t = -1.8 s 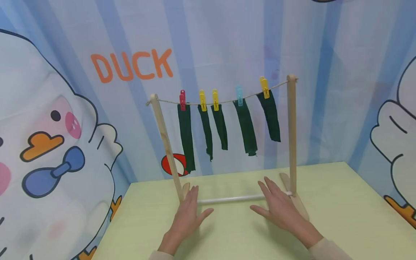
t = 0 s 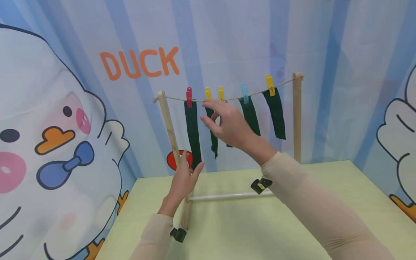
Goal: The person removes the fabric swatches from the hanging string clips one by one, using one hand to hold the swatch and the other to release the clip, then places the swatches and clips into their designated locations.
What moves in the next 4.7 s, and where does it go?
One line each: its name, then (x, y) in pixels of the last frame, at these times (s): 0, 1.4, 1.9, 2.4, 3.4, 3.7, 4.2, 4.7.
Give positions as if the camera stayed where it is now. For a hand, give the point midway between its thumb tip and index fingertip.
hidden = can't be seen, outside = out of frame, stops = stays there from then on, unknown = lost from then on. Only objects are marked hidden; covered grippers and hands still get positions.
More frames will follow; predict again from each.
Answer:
red clothespin: (189, 97) (189, 98) (190, 98) (189, 98) (192, 86) (203, 87) (222, 101) (253, 133)
long green fabric strip: (193, 134) (193, 136) (193, 136) (193, 135) (192, 142) (197, 159) (197, 161) (201, 171)
left hand: (196, 154) (193, 146) (194, 146) (193, 146) (193, 148) (194, 151) (195, 154) (199, 162)
right hand: (202, 114) (187, 95) (191, 94) (188, 96) (194, 82) (205, 83) (222, 98) (251, 129)

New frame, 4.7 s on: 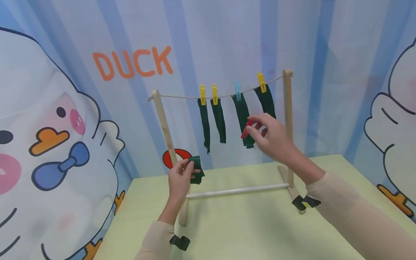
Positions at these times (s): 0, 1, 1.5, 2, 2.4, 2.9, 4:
red clothespin: (246, 129) (305, 198) (316, 225) (315, 230) stops
long green fabric strip: (197, 168) (201, 186) (203, 194) (205, 200) (206, 207) (203, 223) (194, 235)
left hand: (194, 159) (198, 176) (200, 182) (201, 187) (201, 192) (198, 210) (190, 229)
right hand: (244, 125) (293, 190) (302, 208) (302, 214) stops

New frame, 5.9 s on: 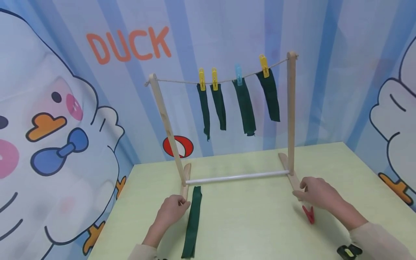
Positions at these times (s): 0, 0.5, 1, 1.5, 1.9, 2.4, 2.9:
left hand: (190, 200) (195, 178) (198, 162) (200, 150) (200, 141) (201, 131) (205, 122)
right hand: (290, 186) (268, 167) (247, 147) (229, 119) (219, 104) (207, 79) (198, 76)

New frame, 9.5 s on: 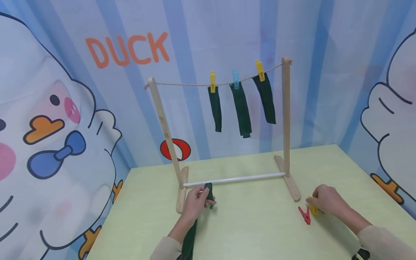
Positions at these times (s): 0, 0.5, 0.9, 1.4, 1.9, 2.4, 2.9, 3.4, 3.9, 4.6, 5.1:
narrow green fabric strip: (209, 194) (210, 196) (207, 201) (207, 211) (207, 224) (208, 231) (206, 223) stops
left hand: (209, 186) (206, 191) (205, 193) (205, 205) (204, 220) (203, 227) (201, 218) (200, 217) (200, 216) (198, 210) (198, 197)
right hand: (302, 195) (301, 199) (301, 200) (302, 198) (303, 199) (303, 199) (303, 199) (303, 198) (304, 198) (306, 190) (296, 177)

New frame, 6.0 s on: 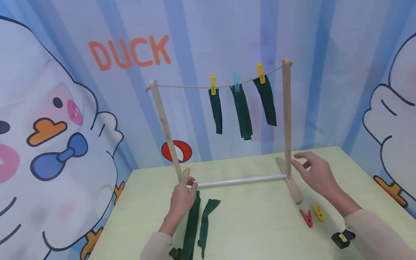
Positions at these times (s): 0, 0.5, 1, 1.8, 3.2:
left hand: (197, 177) (201, 164) (201, 145) (205, 128) (214, 115)
right hand: (285, 157) (277, 143) (262, 126) (239, 100) (212, 82)

